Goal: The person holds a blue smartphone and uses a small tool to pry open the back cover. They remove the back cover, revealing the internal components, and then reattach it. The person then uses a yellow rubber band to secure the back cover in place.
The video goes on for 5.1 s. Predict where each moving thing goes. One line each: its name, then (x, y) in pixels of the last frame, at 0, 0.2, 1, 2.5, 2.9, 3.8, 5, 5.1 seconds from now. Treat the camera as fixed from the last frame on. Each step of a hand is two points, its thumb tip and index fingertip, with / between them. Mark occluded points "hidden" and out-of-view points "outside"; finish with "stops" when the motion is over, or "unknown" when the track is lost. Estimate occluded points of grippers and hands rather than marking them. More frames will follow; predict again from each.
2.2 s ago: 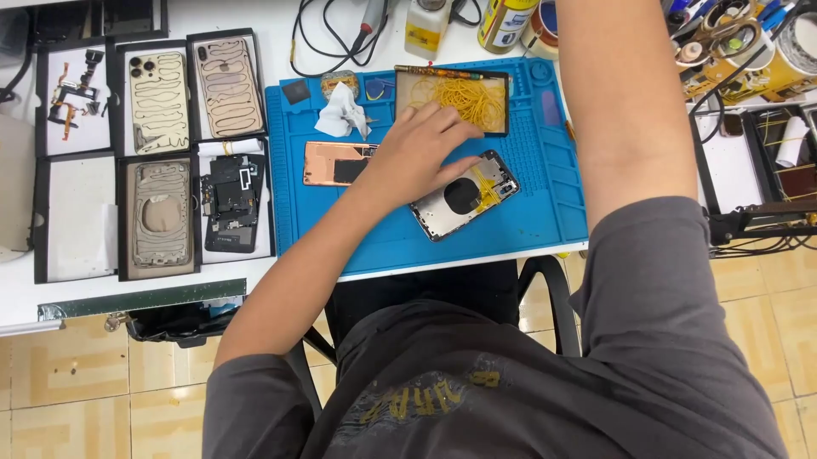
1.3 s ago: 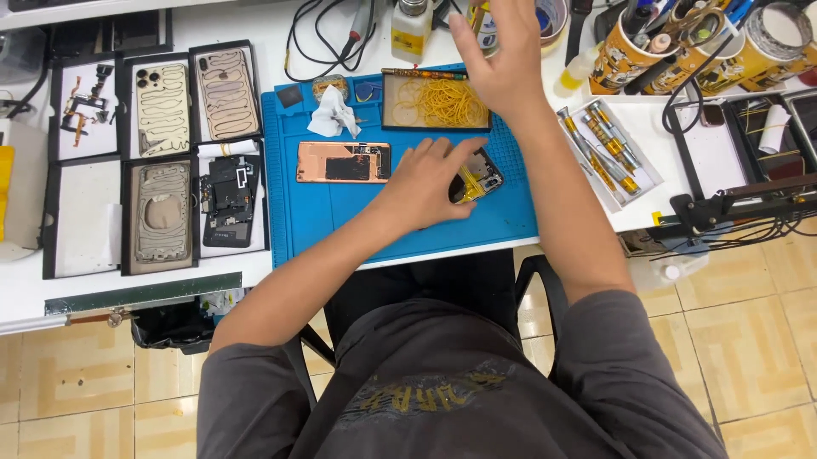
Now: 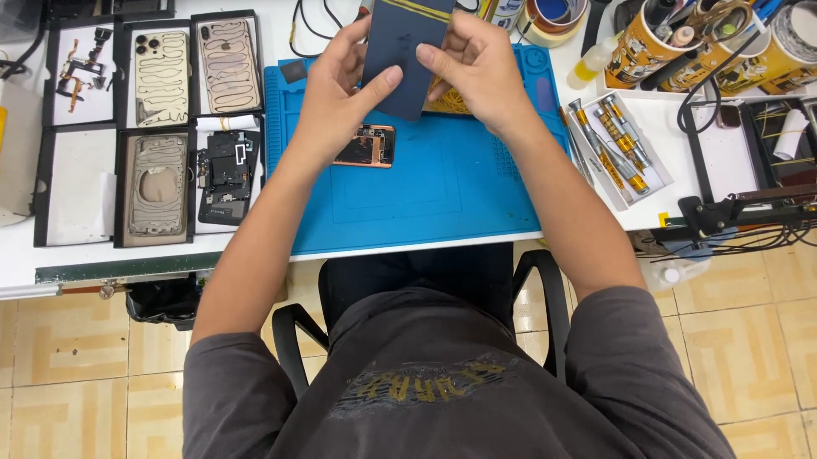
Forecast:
blue smartphone housing: (407, 45) (382, 36) (354, 19) (337, 76) (363, 116) (347, 122) (404, 137) (414, 145)
orange patterned pry tool: hidden hidden (440, 65) (394, 123) (415, 89) (405, 107) (469, 34) (490, 15)
left hand: (390, 73)/(379, 13) (379, 65)/(374, 29) (350, 42)/(345, 11) (308, 26)/(323, 26) (356, 37)/(379, 49) (335, 41)/(381, 48) (433, 153)/(429, 98) (443, 172)/(437, 121)
right hand: (419, 56)/(411, 28) (432, 39)/(409, 25) (426, 66)/(431, 50) (372, 140)/(393, 136) (406, 108)/(387, 89) (416, 102)/(418, 121) (474, 35)/(445, 18) (490, 43)/(454, 21)

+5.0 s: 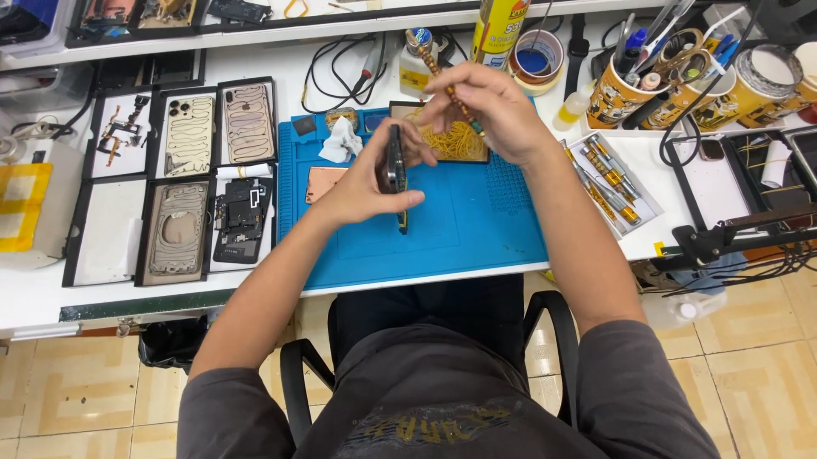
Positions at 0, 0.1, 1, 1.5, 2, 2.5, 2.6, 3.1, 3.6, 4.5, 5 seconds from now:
blue smartphone housing: (397, 176) (406, 183) (374, 149) (366, 142) (373, 148) (367, 145) (366, 144) (366, 145) (366, 144) (367, 144) (371, 153)
orange patterned pry tool: (449, 89) (466, 74) (450, 71) (433, 148) (438, 114) (438, 122) (443, 116) (436, 140) (437, 125) (444, 115) (488, 120)
left hand: (423, 189)/(418, 142) (433, 205)/(426, 162) (393, 167)/(382, 82) (383, 157)/(384, 100) (388, 164)/(396, 104) (385, 156)/(386, 102) (384, 158)/(385, 102) (385, 157)/(386, 101) (388, 157)/(390, 102) (391, 154)/(390, 98) (386, 162)/(389, 115)
right hand: (455, 89)/(429, 77) (470, 95)/(438, 79) (445, 87)/(449, 117) (414, 146)/(423, 161) (423, 117)/(427, 129) (420, 125)/(431, 135) (426, 119)/(432, 128) (416, 142)/(426, 144) (417, 137)/(429, 138) (431, 116)/(415, 95) (443, 143)/(423, 132)

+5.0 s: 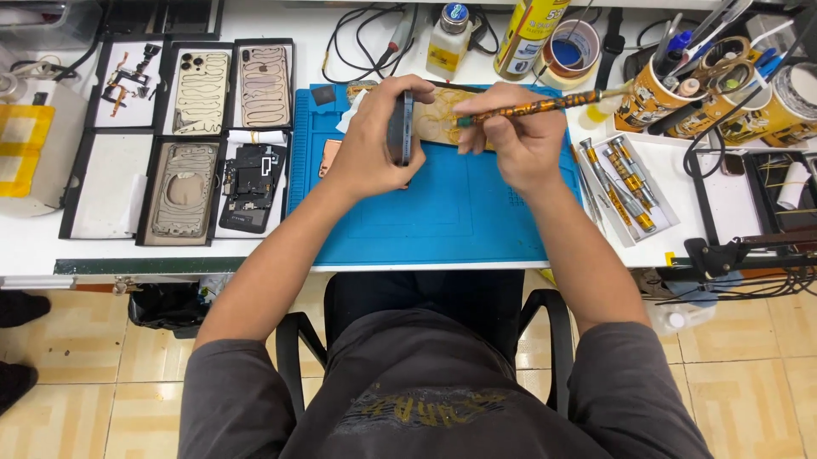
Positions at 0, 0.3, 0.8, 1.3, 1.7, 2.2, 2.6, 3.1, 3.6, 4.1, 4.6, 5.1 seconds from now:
blue smartphone housing: (402, 129) (404, 129) (404, 129) (407, 130) (407, 128) (398, 116) (368, 97) (368, 93) (367, 88) (385, 66) (385, 65) (388, 48)
orange patterned pry tool: (536, 107) (512, 115) (500, 122) (494, 113) (501, 112) (459, 157) (443, 175) (453, 160) (449, 146) hidden hidden hidden
left hand: (416, 140)/(428, 90) (418, 147)/(429, 90) (417, 149)/(431, 88) (424, 146)/(433, 84) (420, 145)/(433, 81) (424, 122)/(421, 73) (399, 107)/(410, 68) (381, 95)/(410, 73) (395, 98)/(408, 45) (432, 282)/(466, 267) outside (301, 28)/(296, 21)
right hand: (486, 126)/(463, 112) (470, 129)/(447, 119) (457, 135)/(437, 129) (452, 131)/(436, 126) (459, 126)/(441, 118) (422, 152)/(414, 126) (420, 141)/(403, 135) (419, 128)/(400, 110) (424, 122)/(404, 96) (433, 102)/(416, 77) (435, 107)/(419, 78) (431, 108)/(418, 79)

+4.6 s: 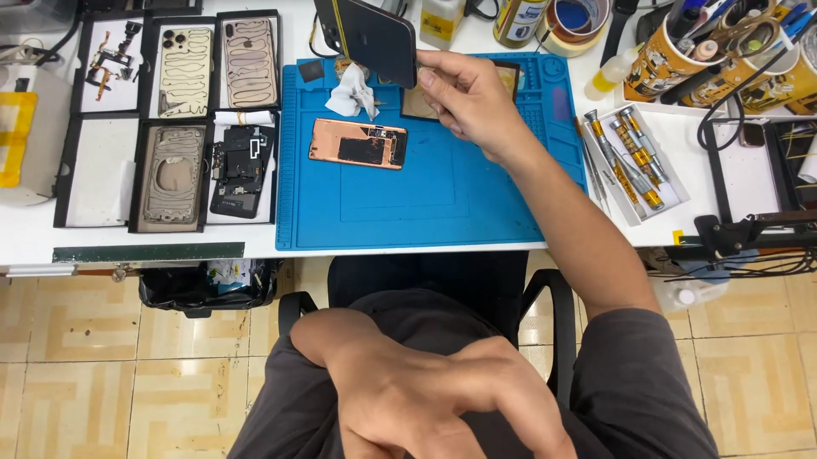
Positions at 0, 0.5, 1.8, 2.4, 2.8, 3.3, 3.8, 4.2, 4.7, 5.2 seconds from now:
blue smartphone housing: (366, 36) (368, 17) (292, 45) (306, 43) (328, 26) (336, 30) (317, 33) (314, 30) (351, 48) (379, 61)
orange patterned pry tool: hidden hidden (397, 120) (401, 117) (411, 98) (415, 91) (406, 114) (454, 66) (656, 120) hidden
left hand: outside outside (206, 33)/outside (217, 36)/outside (261, 4)/outside (316, 5)/(337, 4) outside outside (282, 11)/outside (313, 18)/outside
right hand: (422, 81)/(405, 49) (417, 83)/(402, 50) (379, 125)/(386, 114) (382, 122)/(386, 108) (394, 104)/(394, 91) (397, 95)/(396, 80) (397, 115)/(398, 109) (451, 55)/(445, 63) (637, 116)/(647, 118) (432, 59)/(426, 42)

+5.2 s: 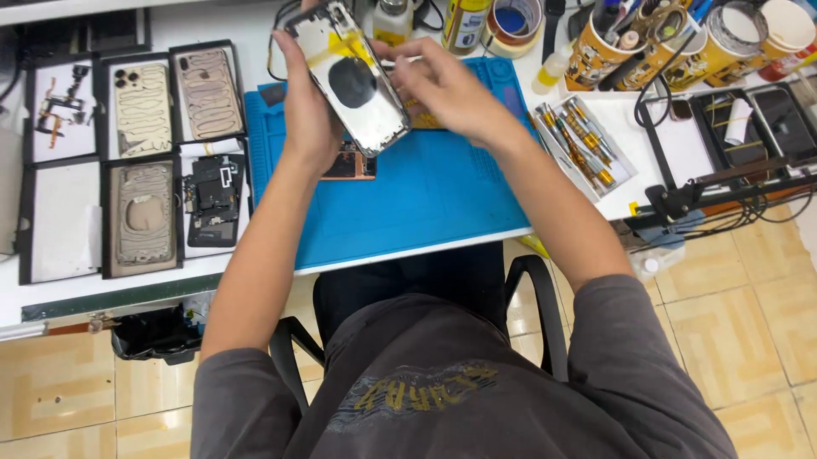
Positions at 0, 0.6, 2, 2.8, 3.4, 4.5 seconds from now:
blue smartphone housing: (349, 79) (358, 23) (438, 48) (414, 101) (426, 119) (396, 59)
yellow rubber band: hidden hidden (383, 81) (373, 42) (426, 120) (386, 28)
left hand: (282, 46)/(336, 15) (283, 29)/(333, 34) (374, 85)/(372, 78) (349, 40)/(346, 24) (377, 53)/(361, 115) (361, 52)/(351, 38)
right hand: (397, 73)/(388, 57) (409, 76)/outside (443, 16)/outside (403, 72)/(392, 63) (426, 88)/(423, 88) (412, 41)/(422, 11)

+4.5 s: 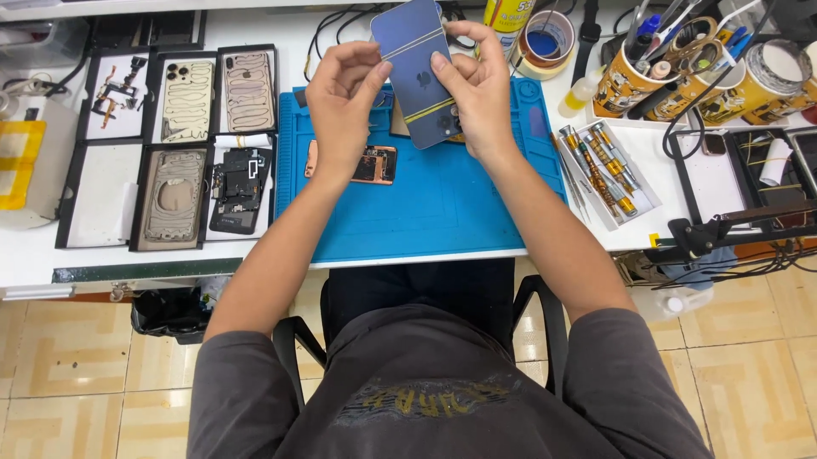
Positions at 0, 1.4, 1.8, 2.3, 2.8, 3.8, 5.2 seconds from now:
blue smartphone housing: (420, 74) (425, 74) (431, 71) (441, 122) (439, 74) (445, 97) (441, 102)
yellow rubber band: (412, 45) (427, 58) (432, 69) (434, 122) (426, 90) (442, 107) (435, 99)
left hand: (386, 65)/(379, 51) (401, 78)/(400, 73) (418, 88)/(412, 84) (429, 142)/(414, 56) (449, 125)/(398, 81) (426, 120)/(414, 49) (410, 111)/(385, 58)
right hand: (436, 59)/(449, 32) (453, 55)/(464, 45) (458, 50)/(471, 50) (435, 86)/(454, 80) (505, 24)/(460, 35) (456, 48)/(434, 35) (447, 56)/(422, 51)

